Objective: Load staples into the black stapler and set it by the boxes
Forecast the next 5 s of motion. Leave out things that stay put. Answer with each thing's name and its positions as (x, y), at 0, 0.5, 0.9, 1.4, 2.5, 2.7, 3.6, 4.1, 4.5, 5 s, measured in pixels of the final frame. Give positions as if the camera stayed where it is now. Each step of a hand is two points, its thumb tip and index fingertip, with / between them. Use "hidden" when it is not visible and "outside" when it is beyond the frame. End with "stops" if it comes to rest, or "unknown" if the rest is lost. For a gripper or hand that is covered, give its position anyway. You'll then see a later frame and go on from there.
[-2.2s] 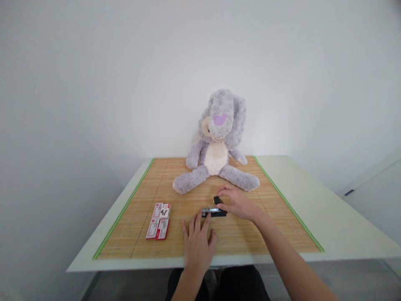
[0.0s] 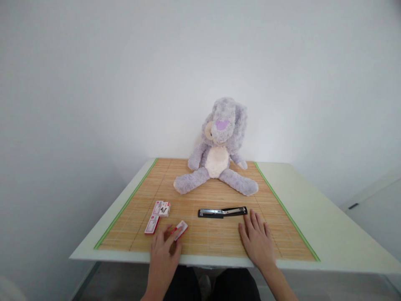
red and white staple box: (180, 230) (210, 231) (212, 233) (213, 234) (218, 236) (212, 237) (218, 236) (215, 238) stops
left hand: (175, 240)/(181, 227) (204, 240)/(205, 222) (205, 242)/(205, 229) (208, 243)/(208, 230) (208, 246)/(207, 232) (208, 246)/(207, 232) (208, 247)/(207, 232) (209, 248)/(208, 234) stops
right hand: (243, 228)/(246, 214) (245, 227)/(248, 214) (235, 243)/(232, 235) (223, 243)/(224, 241) (226, 234)/(224, 230) (215, 234)/(213, 237) (229, 239)/(230, 233) (224, 244)/(222, 239) (222, 244)/(219, 240) (220, 243)/(221, 243)

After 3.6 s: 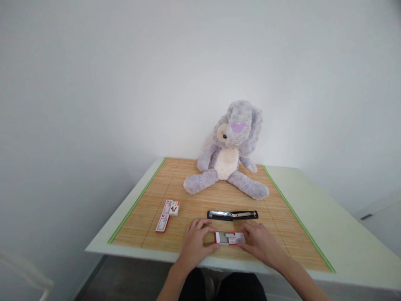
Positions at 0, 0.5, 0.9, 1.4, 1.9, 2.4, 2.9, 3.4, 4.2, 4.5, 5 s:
black stapler: (232, 215) (232, 215) (232, 215) (232, 215) (232, 215) (232, 215) (231, 221) (232, 225) (233, 225) (236, 224) (231, 225)
strip of metal staples: (223, 237) (222, 237) (221, 237) (220, 237) (220, 234) (220, 235) (223, 222) (221, 224) stops
left hand: (219, 249)/(218, 234) (220, 250)/(219, 235) (221, 251)/(219, 236) (221, 252)/(219, 235) (221, 249)/(219, 231) (211, 222)/(208, 209) (215, 229)/(215, 221) (215, 232)/(216, 223) stops
right hand: (240, 242)/(241, 237) (235, 247)/(233, 241) (233, 247)/(231, 242) (231, 246)/(232, 245) (230, 246)/(229, 241) (223, 238)/(221, 237) (228, 225)/(226, 223) (226, 226)/(223, 225) (234, 229)/(233, 222) (260, 229)/(256, 216) (247, 221)/(243, 214)

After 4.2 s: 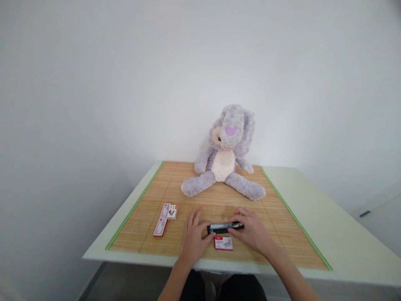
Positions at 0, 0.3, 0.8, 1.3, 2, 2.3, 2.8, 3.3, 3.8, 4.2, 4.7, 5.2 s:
black stapler: (231, 227) (233, 225) (229, 226) (222, 225) (231, 225) (239, 230) (234, 232) stops
left hand: (213, 235)/(214, 224) (213, 234)/(214, 224) (213, 235)/(214, 224) (214, 236)/(214, 225) (211, 230)/(214, 222) (212, 230)/(215, 226) (220, 251)/(224, 234) (227, 260)/(218, 243) (232, 260)/(223, 231) (228, 256)/(228, 231) (228, 258)/(230, 230) (171, 212)/(170, 206)
right hand: (232, 230)/(230, 224) (258, 229)/(254, 216) (244, 222)/(240, 215) (221, 227)/(217, 220) (233, 226)/(232, 222) (240, 227)/(238, 223) (233, 229)/(233, 228) (232, 229)/(232, 231) (235, 229)/(232, 231) (235, 231)/(231, 230) (235, 231)/(232, 228) (240, 230)/(236, 225)

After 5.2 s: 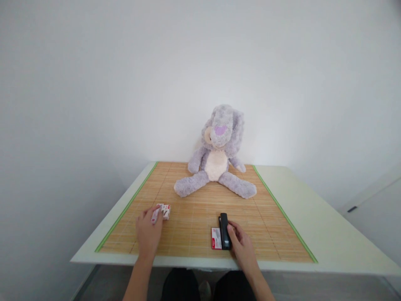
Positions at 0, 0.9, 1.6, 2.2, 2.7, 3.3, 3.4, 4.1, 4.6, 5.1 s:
red and white staple box: (152, 226) (153, 223) (204, 238) (215, 236) (216, 237) (217, 240) stops
red and white staple box: (157, 211) (157, 211) (157, 211) (157, 211) (157, 211) (156, 211) (155, 210) (213, 233) stops
left hand: (162, 212)/(162, 206) (162, 216)/(150, 213) (209, 239)/(199, 226) (214, 240)/(211, 230) (214, 239)/(213, 231) (160, 214)/(151, 207) (159, 212)/(150, 208) (218, 239)/(210, 228) (216, 249)/(210, 229) (217, 249)/(214, 229)

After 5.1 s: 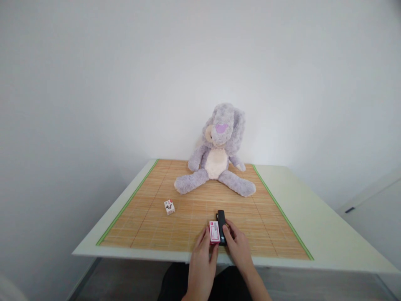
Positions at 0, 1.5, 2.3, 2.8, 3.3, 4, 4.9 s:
small white staple box with stapler picture: (169, 207) (169, 207) (200, 210) (211, 212) stops
left hand: (216, 244)/(213, 226) (176, 216)/(169, 209) (198, 208)/(197, 206) (209, 210)/(210, 209) (212, 210)/(212, 208) (211, 210)/(212, 206) (210, 208)/(212, 207)
right hand: (225, 226)/(223, 221) (231, 225)/(225, 221) (226, 236)/(227, 222) (222, 247)/(227, 226) stops

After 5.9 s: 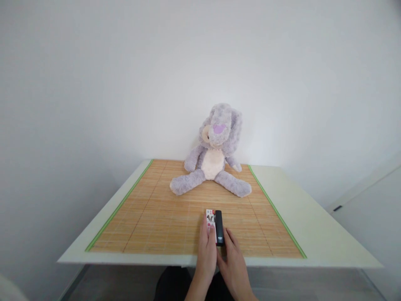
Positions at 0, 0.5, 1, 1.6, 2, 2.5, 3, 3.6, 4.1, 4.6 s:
black stapler: (219, 227) (220, 229) (221, 228) (252, 226) (263, 227) (261, 224) stops
red and white staple box: (212, 231) (213, 233) (212, 231) (245, 230) (256, 228) stops
small white staple box with stapler picture: (210, 216) (210, 217) (211, 217) (239, 216) (249, 216) stops
left hand: (212, 227)/(207, 215) (211, 226)/(205, 216) (215, 228)/(209, 216) (250, 234)/(237, 216) unknown
right hand: (220, 248)/(223, 228) (219, 246)/(222, 227) (221, 248)/(224, 228) (258, 250)/(255, 232) (267, 248)/(266, 232) (263, 246)/(264, 228) (263, 244)/(263, 225) stops

